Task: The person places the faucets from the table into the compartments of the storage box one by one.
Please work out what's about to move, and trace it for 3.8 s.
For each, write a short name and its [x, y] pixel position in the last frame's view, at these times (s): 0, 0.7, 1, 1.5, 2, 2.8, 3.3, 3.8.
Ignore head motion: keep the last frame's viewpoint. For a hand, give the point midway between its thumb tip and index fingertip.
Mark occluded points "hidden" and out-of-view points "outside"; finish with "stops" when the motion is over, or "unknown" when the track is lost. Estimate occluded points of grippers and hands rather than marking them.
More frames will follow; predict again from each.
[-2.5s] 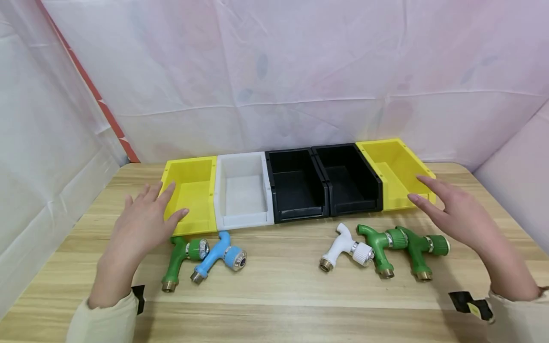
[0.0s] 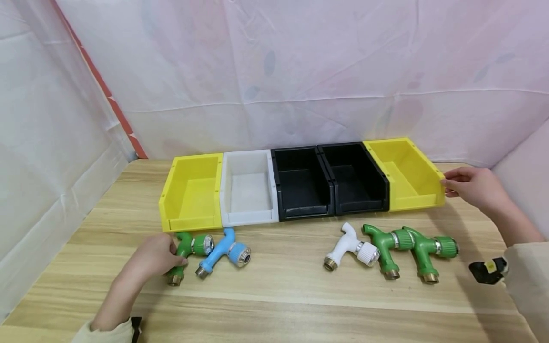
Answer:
green faucet: [184, 249] [181, 251] [178, 249] [179, 227] [183, 213] [184, 195] [183, 189] [184, 185]
left hand: [184, 269] [177, 271] [174, 267] [175, 245] [180, 231] [185, 214] [185, 206] [185, 202]

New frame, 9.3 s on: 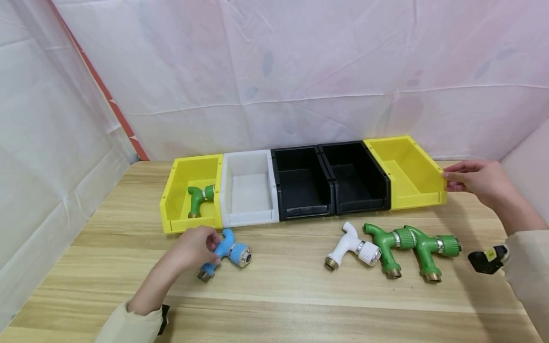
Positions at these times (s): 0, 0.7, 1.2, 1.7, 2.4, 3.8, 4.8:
blue faucet: [226, 248] [225, 248] [225, 248] [225, 248] [222, 242] [237, 205] [241, 184]
left hand: [225, 258] [214, 274] [215, 275] [215, 274] [209, 270] [230, 230] [236, 207]

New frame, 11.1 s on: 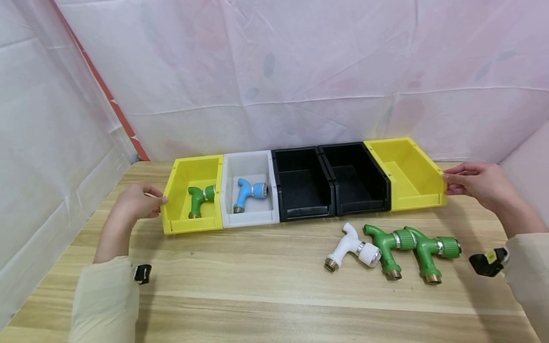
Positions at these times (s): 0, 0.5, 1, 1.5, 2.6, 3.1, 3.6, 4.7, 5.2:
right hand: [456, 177] [456, 177] [456, 177] [456, 177] [473, 190] [470, 211] [463, 234] [467, 246] [467, 245]

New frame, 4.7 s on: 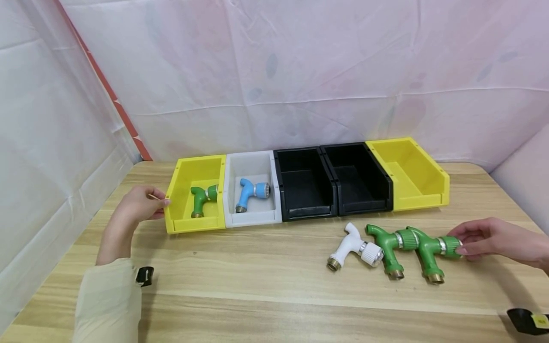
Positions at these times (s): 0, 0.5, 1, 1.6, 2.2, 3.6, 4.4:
green faucet: [428, 248] [427, 245] [429, 239] [436, 233] [428, 219] [374, 208] [355, 208]
right hand: [469, 246] [469, 245] [472, 237] [480, 230] [468, 213] [408, 201] [387, 200]

